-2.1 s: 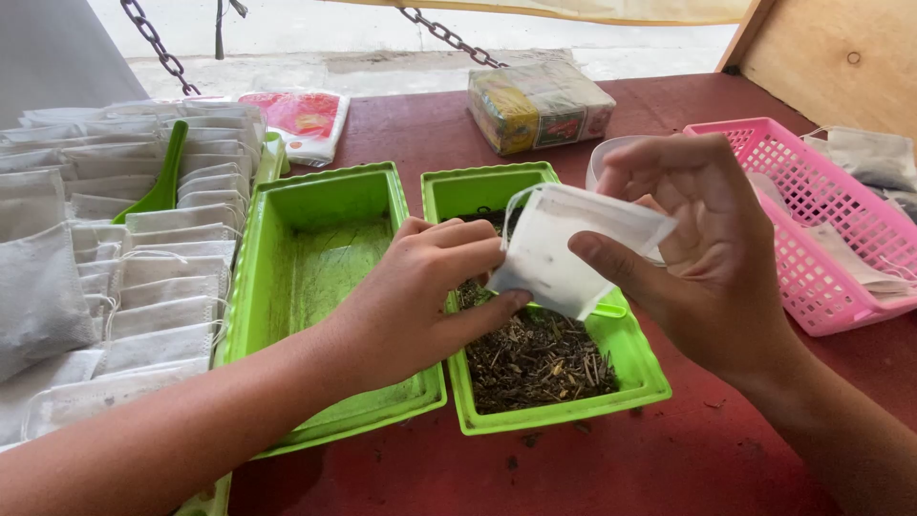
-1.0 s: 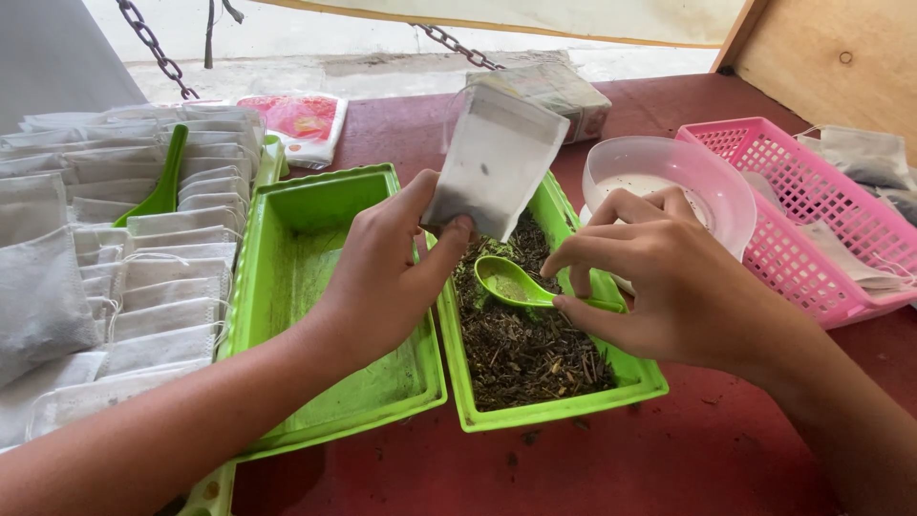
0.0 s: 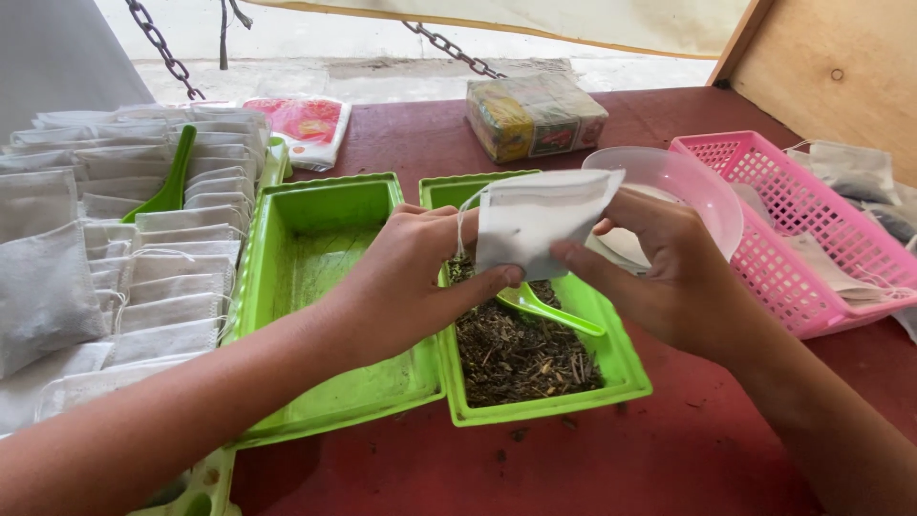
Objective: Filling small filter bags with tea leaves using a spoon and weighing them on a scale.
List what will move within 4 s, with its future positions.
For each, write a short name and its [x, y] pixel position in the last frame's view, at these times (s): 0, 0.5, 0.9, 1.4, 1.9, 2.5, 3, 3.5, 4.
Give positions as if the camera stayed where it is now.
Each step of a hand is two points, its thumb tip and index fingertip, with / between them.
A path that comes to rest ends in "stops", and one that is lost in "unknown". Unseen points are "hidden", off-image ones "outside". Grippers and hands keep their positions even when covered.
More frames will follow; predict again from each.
white filter bag with tea leaves: [542, 222] [671, 136] [675, 195] [669, 203] stops
left hand: [518, 275]/[494, 263] [629, 168]/[622, 164] [649, 207]/[621, 186] [604, 162]/[590, 145] [640, 182]/[648, 175] [650, 206]/[613, 228] [648, 212]/[634, 218] [653, 214]/[645, 213] [652, 217]/[647, 200]
right hand: [556, 252]/[543, 230] [669, 165]/[700, 103] [685, 218]/[691, 165] [718, 149]/[756, 93] [698, 171]/[705, 172] [671, 191]/[675, 199] [670, 192]/[677, 194] [698, 170]/[703, 164] [690, 179]/[697, 168]

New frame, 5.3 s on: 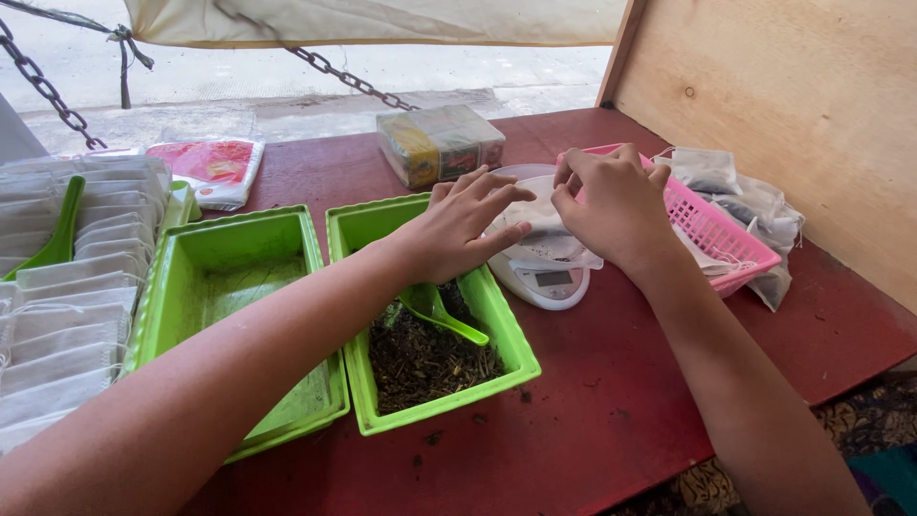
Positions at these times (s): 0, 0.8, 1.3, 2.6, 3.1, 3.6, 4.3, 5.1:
white filter bag with tea leaves: [537, 211] [537, 211] [537, 211] [537, 211] [537, 211] [537, 211] [545, 180] [393, 245]
left hand: [531, 228]/[534, 202] [534, 228]/[536, 205] [531, 232]/[537, 205] [529, 237]/[526, 224] [532, 236]/[526, 224] [531, 237]/[525, 223] [533, 217]/[517, 152] [372, 238]/[375, 205]
right hand: [564, 189]/[563, 189] [558, 199]/[563, 207] [556, 201]/[564, 210] [555, 204]/[564, 208] [558, 201]/[564, 201] [559, 198]/[559, 171] [580, 178]/[574, 138] [429, 230]/[414, 209]

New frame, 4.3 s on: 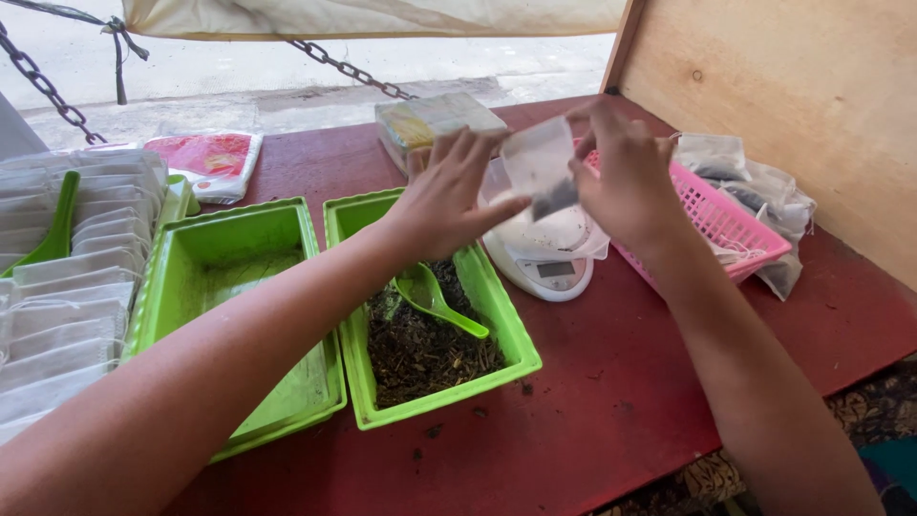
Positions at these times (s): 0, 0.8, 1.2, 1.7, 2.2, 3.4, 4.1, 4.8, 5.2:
white filter bag with tea leaves: [542, 168] [383, 233] [66, 318] outside outside [26, 417] stops
white drawstring filter bag: hidden hidden hidden hidden hidden hidden hidden [655, 148] [600, 131]
left hand: [530, 206]/[513, 140] [360, 231]/[362, 196] outside outside outside outside [632, 180]/[627, 176] [607, 162]/[637, 124] [561, 183]/[592, 121]
right hand: [579, 166]/[572, 124] [419, 221]/[402, 200] [126, 292]/[112, 275] outside/[2, 378] [40, 417]/[41, 416] [220, 296]/[179, 281] [661, 201]/[650, 191] [669, 176]/[664, 142] [624, 128]/[624, 129]

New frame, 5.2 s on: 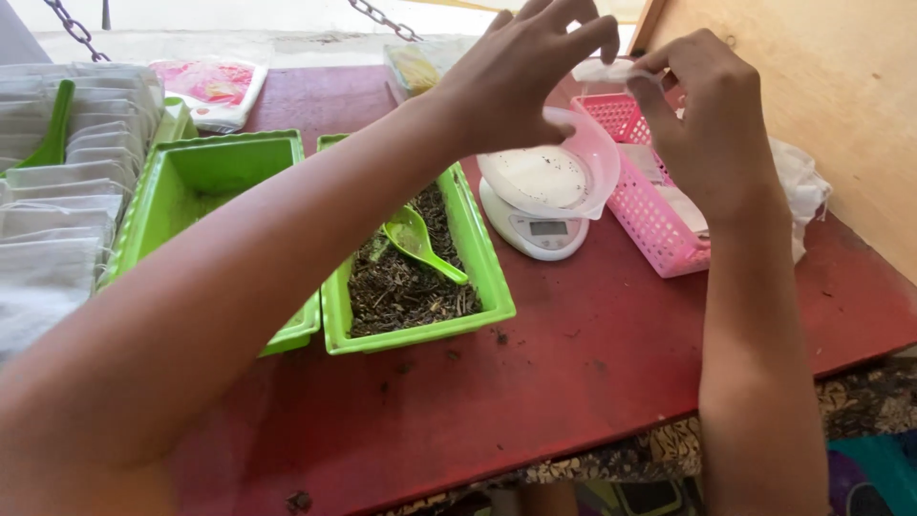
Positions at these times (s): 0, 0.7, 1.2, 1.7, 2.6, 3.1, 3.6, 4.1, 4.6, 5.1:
white drawstring filter bag: [609, 75] [388, 187] [376, 196] [382, 198] [396, 184] [406, 195] [398, 206] [400, 202] [403, 206] [404, 197]
left hand: [563, 129]/[599, 61] [406, 187]/[388, 165] [395, 183]/[384, 174] [392, 205]/[392, 175] [423, 244]/[413, 125] [432, 261]/[427, 120] [424, 251]/[407, 169] [413, 242]/[408, 167] [416, 240]/[417, 156] [393, 238]/[409, 158]
right hand: [634, 73]/[634, 75] [425, 186]/[420, 158] [430, 182]/[416, 165] [432, 183]/[407, 182] [428, 207]/[417, 196] [445, 204]/[435, 183] [432, 221]/[417, 208] [426, 214]/[420, 195] [430, 221]/[418, 205] [439, 200]/[422, 185]

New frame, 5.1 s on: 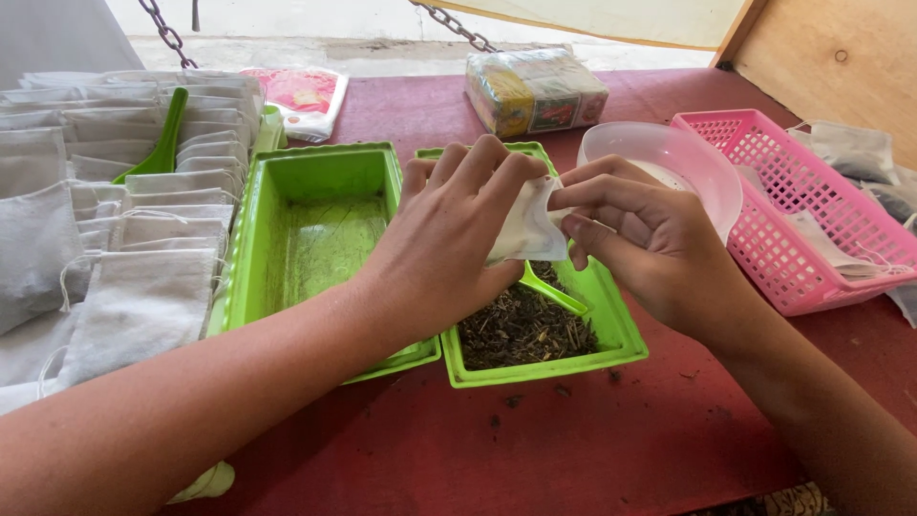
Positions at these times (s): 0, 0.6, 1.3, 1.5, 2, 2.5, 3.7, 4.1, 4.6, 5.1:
white drawstring filter bag: [526, 222] [539, 217] [535, 234] [535, 239] [529, 242] [489, 187] [504, 201] [508, 203] [507, 208] [505, 200]
green plastic spoon: [545, 287] [545, 287] [545, 287] [545, 287] [545, 287] [545, 287] [539, 205] [552, 258] [567, 301] [550, 310]
left hand: [507, 264]/[538, 182] [504, 265]/[554, 166] [526, 276]/[560, 170] [526, 282]/[560, 173] [532, 277]/[540, 208] [506, 215]/[483, 163] [526, 240]/[507, 164] [532, 252]/[517, 156] [557, 253]/[518, 161] [529, 242]/[510, 167]
right hand: [565, 228]/[547, 210] [567, 219]/[549, 200] [559, 239]/[544, 226] [552, 252]/[537, 224] [554, 234]/[523, 233] [543, 323]/[524, 299] [582, 220]/[564, 197] [617, 201]/[583, 210] [592, 244]/[572, 251] [542, 279]/[571, 269]

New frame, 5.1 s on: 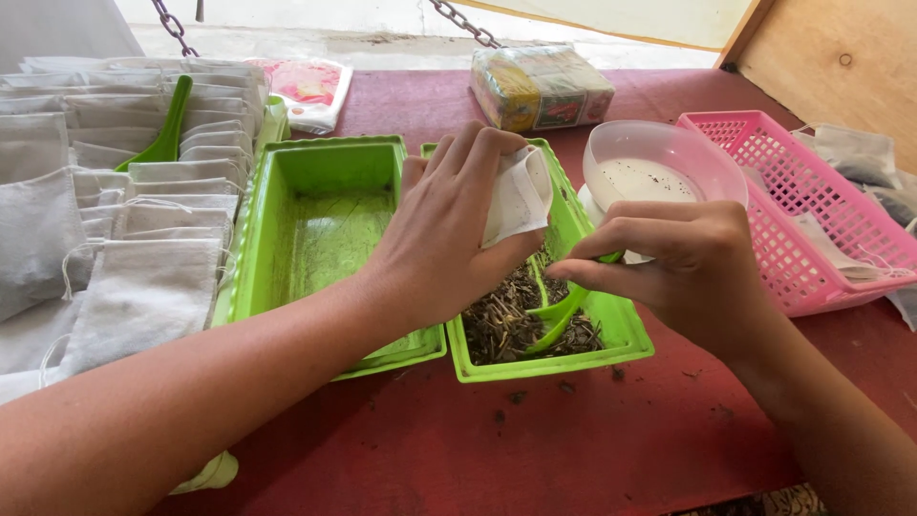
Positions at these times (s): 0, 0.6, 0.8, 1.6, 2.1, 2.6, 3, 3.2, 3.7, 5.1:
white drawstring filter bag: [516, 196] [506, 189] [506, 189] [491, 175] [493, 177] [501, 190] [503, 193] [500, 188] [508, 201] [506, 200]
green plastic spoon: [569, 305] [551, 304] [545, 300] [568, 228] [567, 231] [570, 219] stops
left hand: [539, 238]/[522, 163] [522, 225]/[507, 156] [521, 226]/[505, 157] [510, 206]/[489, 148] [513, 208]/[490, 150] [531, 228]/[502, 155] [530, 232]/[504, 160] [521, 224]/[499, 156] [538, 245]/[515, 167] [532, 237]/[512, 167]
right hand: [552, 276]/[581, 266] [555, 321]/[554, 295] [555, 315]/[553, 291] [611, 215]/[604, 205] [599, 224]/[593, 209] [602, 212]/[596, 197] [606, 210]/[599, 195] [603, 213]/[597, 200] [601, 216]/[592, 203] [597, 219]/[591, 204]

